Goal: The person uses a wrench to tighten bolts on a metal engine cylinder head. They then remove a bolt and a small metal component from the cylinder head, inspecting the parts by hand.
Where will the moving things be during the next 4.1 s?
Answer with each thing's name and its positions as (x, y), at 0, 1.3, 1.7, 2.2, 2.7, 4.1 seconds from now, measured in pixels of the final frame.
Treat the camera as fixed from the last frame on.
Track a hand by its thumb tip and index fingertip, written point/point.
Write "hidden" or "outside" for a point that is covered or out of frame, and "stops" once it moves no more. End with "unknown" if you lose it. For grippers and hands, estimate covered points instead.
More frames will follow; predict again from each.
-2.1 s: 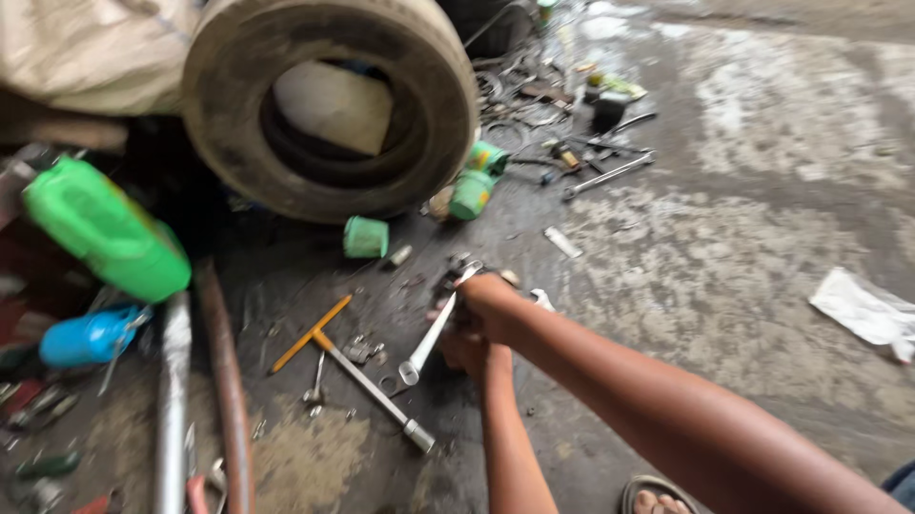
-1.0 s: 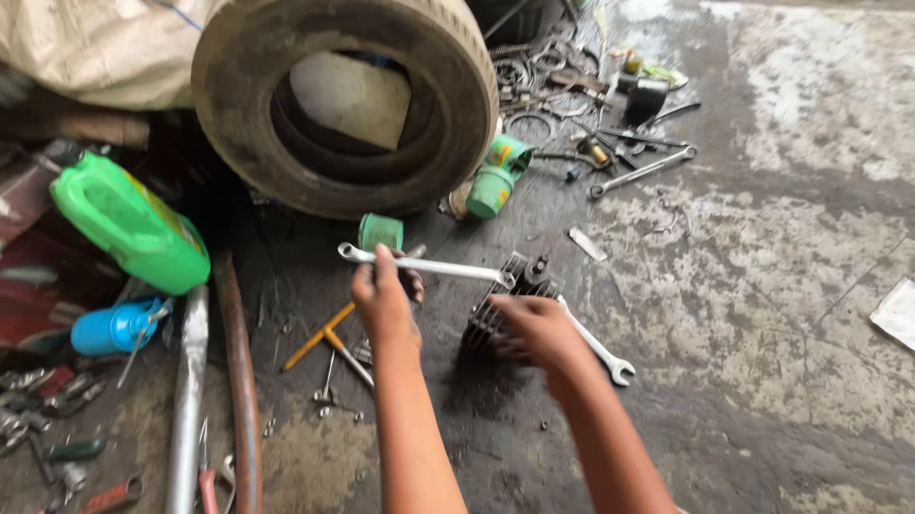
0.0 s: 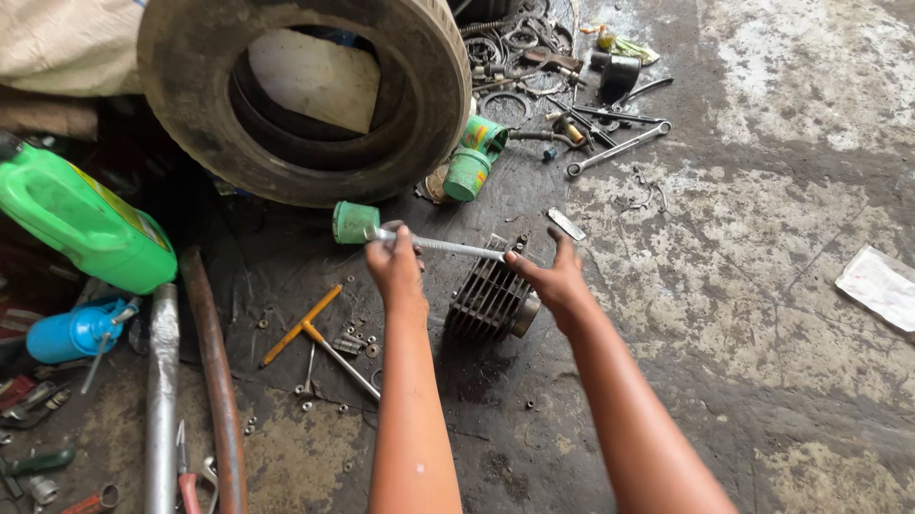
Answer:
silver ring wrench: (440, 246) (473, 285) (467, 273) (457, 267) (481, 320) (432, 244)
finned metal cylinder head: (493, 296) (523, 288) (511, 285) (503, 284) (498, 256) (474, 257)
left hand: (402, 229)/(399, 230) (459, 292)/(436, 311) (456, 277)/(427, 299) (456, 274)/(414, 290) (488, 330)/(463, 363) (422, 246)/(372, 258)
right hand: (507, 259)/(549, 235) (508, 240)/(503, 242) (519, 233)/(522, 233) (524, 236)/(532, 239) (533, 245)/(543, 255) (522, 229)/(505, 228)

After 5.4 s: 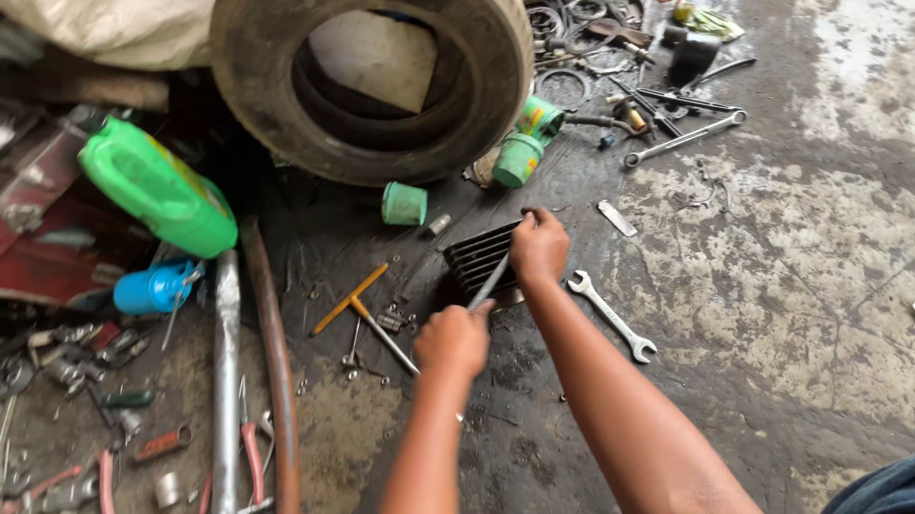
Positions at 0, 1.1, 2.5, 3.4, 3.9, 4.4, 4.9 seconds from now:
silver ring wrench: (485, 290) (526, 299) (461, 366) stops
left hand: (489, 300)/(465, 328) (532, 308)/(538, 331) (500, 270)/(437, 245) stops
right hand: (529, 214)/(528, 210) (528, 214)/(526, 212) (509, 247)/(502, 236) (498, 242)/(511, 228) (498, 244)/(509, 224) (499, 239)/(516, 222) (502, 239)/(507, 220)

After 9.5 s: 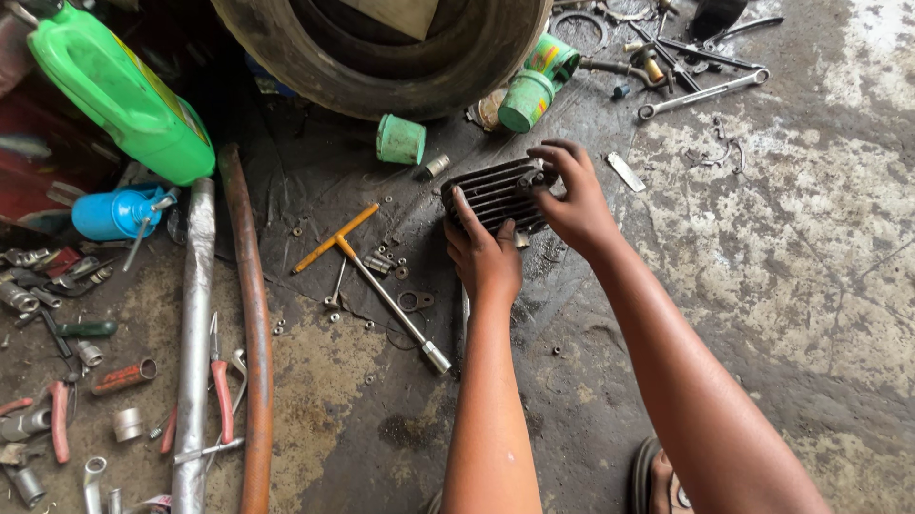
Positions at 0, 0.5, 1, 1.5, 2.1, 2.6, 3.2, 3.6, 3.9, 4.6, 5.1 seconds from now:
right hand: (536, 194)/(529, 162) (521, 194)/(537, 144) (521, 196)/(526, 160) (528, 194)/(536, 157) (517, 193)/(520, 163) (520, 197)/(515, 164) (516, 189)/(526, 156) (525, 194)/(520, 147) (522, 188)/(520, 165) (524, 190)/(529, 151) (524, 183)/(522, 167)

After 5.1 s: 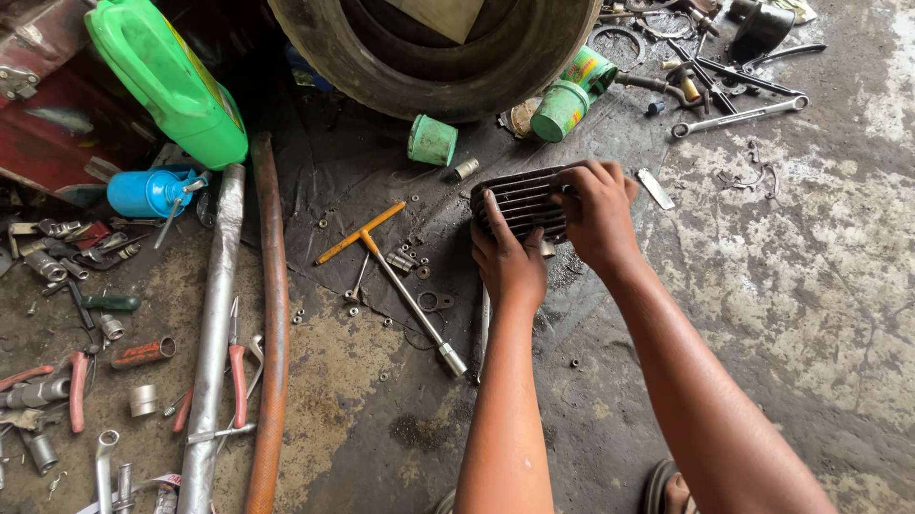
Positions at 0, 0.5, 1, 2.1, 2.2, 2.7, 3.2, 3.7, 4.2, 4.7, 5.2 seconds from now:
right hand: (557, 196)/(557, 180) (548, 201)/(556, 177) (543, 195)/(559, 174) (554, 196)/(555, 182) (557, 198)/(552, 184) (544, 195)/(553, 181) (560, 189)/(561, 172) (559, 204)/(550, 163) (549, 195)/(545, 181) (546, 187)/(556, 177) (550, 190)/(567, 173)

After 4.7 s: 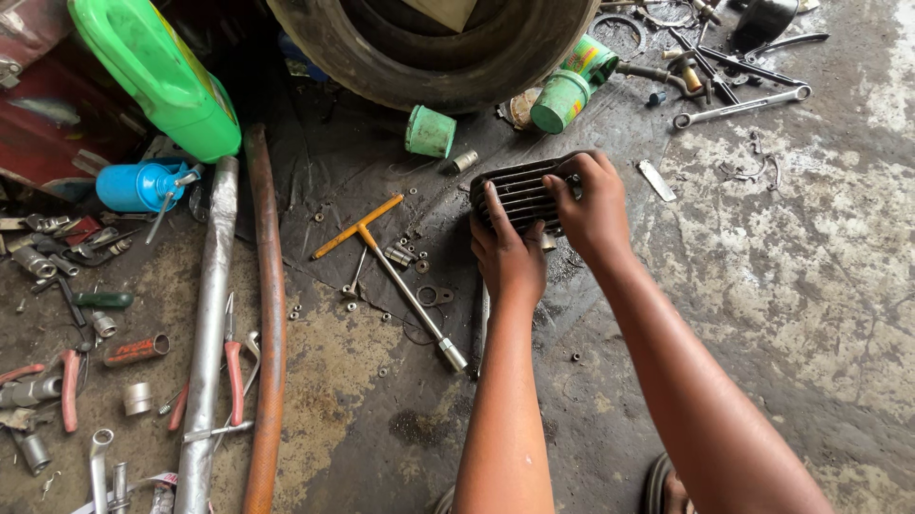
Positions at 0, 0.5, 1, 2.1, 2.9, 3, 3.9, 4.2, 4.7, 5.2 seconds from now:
silver ring wrench: (485, 317) (485, 317) (485, 317) (485, 317) (485, 317) (485, 317) (485, 317) (493, 280) (505, 242) (639, 175)
finned metal cylinder head: (522, 200) (522, 199) (523, 198) (527, 201) (536, 201) (536, 201) (538, 203) (544, 200) (562, 233) (582, 213)
small dark bolt: hidden hidden hidden (616, 153) (612, 275) stops
left hand: (543, 225)/(486, 184) (542, 224)/(484, 184) (541, 222)/(485, 183) (541, 223)/(485, 186) (549, 223)/(490, 186) (549, 225)/(491, 189) (465, 293)/(457, 302) (503, 300)/(485, 299) (502, 224)/(518, 226) (554, 177)/(551, 191)
right hand: (549, 180)/(559, 170) (553, 184)/(571, 167) (553, 188)/(568, 172) (624, 147)/(618, 154) (616, 217)/(621, 210) (613, 203)/(616, 179) (581, 198)/(585, 167) (588, 191)/(593, 159) (627, 179)/(608, 172) (660, 162)/(640, 183)

